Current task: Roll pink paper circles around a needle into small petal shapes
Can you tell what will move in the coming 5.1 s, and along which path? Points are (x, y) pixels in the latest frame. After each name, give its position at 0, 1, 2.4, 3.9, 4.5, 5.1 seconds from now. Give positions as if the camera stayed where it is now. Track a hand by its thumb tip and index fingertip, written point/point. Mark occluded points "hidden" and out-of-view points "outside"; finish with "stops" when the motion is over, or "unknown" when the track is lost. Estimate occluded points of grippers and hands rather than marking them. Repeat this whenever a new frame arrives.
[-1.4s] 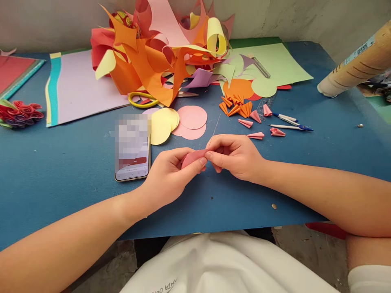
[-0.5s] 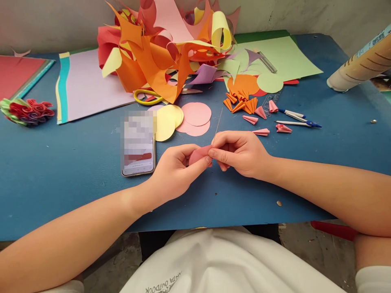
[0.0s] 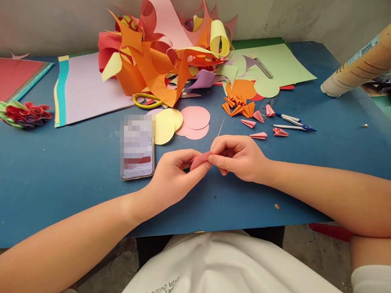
left hand: (214, 162)/(207, 172) (213, 162)/(207, 171) (212, 161)/(199, 175) (208, 160)/(204, 168) (210, 162)/(205, 171) (210, 163)/(205, 171)

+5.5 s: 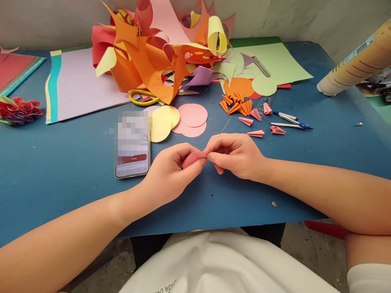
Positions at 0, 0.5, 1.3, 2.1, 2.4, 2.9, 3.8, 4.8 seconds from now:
left hand: (206, 160)/(201, 169) (204, 159)/(200, 167) (207, 162)/(203, 166) (204, 161)/(199, 173) (205, 163)/(196, 176) (203, 158)/(196, 169) (205, 162)/(195, 174) (204, 163)/(196, 174)
right hand: (206, 158)/(206, 159) (202, 162)/(206, 158) (206, 160)/(205, 160) (205, 165)/(214, 162) (204, 171)/(215, 163) (204, 160)/(205, 158) (205, 163)/(202, 159) (207, 163)/(203, 160)

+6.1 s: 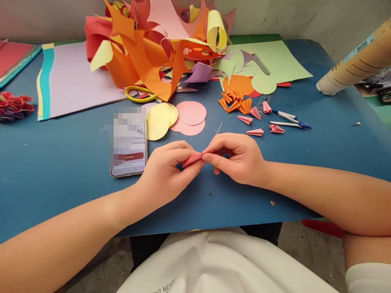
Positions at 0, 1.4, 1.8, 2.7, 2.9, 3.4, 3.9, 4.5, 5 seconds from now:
long thin metal needle: (216, 135) (209, 140) (215, 134) (216, 133) (214, 136) (212, 136) (210, 137) (211, 135) (214, 135)
left hand: (202, 161)/(189, 177) (202, 162)/(185, 177) (207, 162)/(187, 173) (204, 161)/(192, 174) (204, 164)/(192, 178) (204, 164)/(199, 176) (200, 166)/(190, 178) (203, 164)/(195, 175) (205, 162)/(208, 169)

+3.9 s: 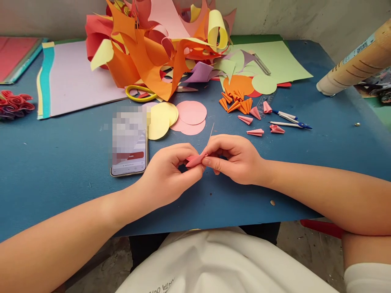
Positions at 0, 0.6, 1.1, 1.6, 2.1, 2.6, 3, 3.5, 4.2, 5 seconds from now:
pink paper circle: (194, 161) (195, 158) (196, 154) (197, 154) (197, 155) (198, 158) (195, 154) (200, 145) (202, 142) (197, 153)
long thin metal needle: (210, 136) (211, 135) (214, 134) (213, 133) (213, 134) (215, 137) (219, 142) (207, 165) (211, 164) (222, 125)
left hand: (201, 165)/(190, 177) (203, 163)/(196, 175) (205, 162)/(208, 169) (208, 164)/(202, 171) (207, 163)/(203, 173) (207, 165)/(189, 172) (203, 162)/(183, 169) (203, 138)/(202, 159) (203, 149)/(199, 154) (201, 148)/(187, 157)
right hand: (202, 162)/(201, 163) (199, 159)/(203, 161) (199, 158)/(202, 159) (201, 153)/(203, 158) (200, 155)/(204, 159) (204, 150)/(204, 160) (212, 133)/(213, 121) (201, 162)/(204, 160) (205, 151)/(212, 157) (211, 145)/(208, 132)

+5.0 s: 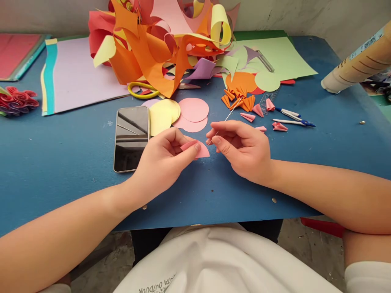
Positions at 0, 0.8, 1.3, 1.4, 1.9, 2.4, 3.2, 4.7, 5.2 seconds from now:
pink paper circle: (199, 150) (199, 151) (194, 153) (193, 152) (192, 148) (192, 145) (192, 145) (193, 151) (192, 149)
long thin metal needle: (225, 121) (217, 128) (217, 128) (214, 129) (204, 135) (202, 148) (189, 168) (193, 173) (187, 176)
left hand: (204, 145)/(189, 153) (211, 156)/(199, 137) (210, 158)/(195, 148) (210, 156)/(195, 148) (206, 152)/(192, 143) (206, 150)/(192, 139) (208, 151)/(194, 142) (211, 159)/(201, 154) (211, 154)/(203, 162)
right hand: (213, 141)/(210, 128) (205, 147)/(203, 147) (203, 154)/(218, 131) (203, 154)/(214, 130) (203, 158)/(205, 135) (202, 171)/(207, 142) (205, 149)/(201, 150) (205, 150)/(207, 155) (203, 157)/(208, 155)

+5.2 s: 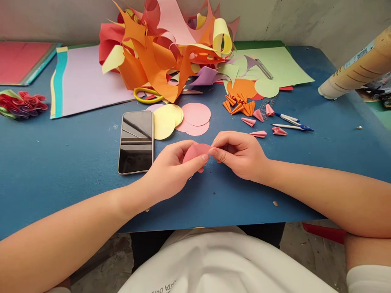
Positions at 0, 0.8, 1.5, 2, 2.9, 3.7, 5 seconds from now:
long thin metal needle: (191, 177) (211, 152) (188, 177) (193, 177) (204, 163) (193, 178) hidden
left hand: (214, 157)/(206, 164) (210, 157)/(208, 161) (215, 164)/(207, 163) (216, 170)/(207, 169) (215, 160)/(207, 166) (218, 164)/(204, 167) (212, 156)/(203, 165)
right hand: (207, 159)/(211, 157) (210, 157)/(207, 157) (208, 159)/(208, 158) (209, 159)/(208, 160) (209, 160)/(204, 151) (207, 160)/(209, 161) (206, 160)/(211, 158)

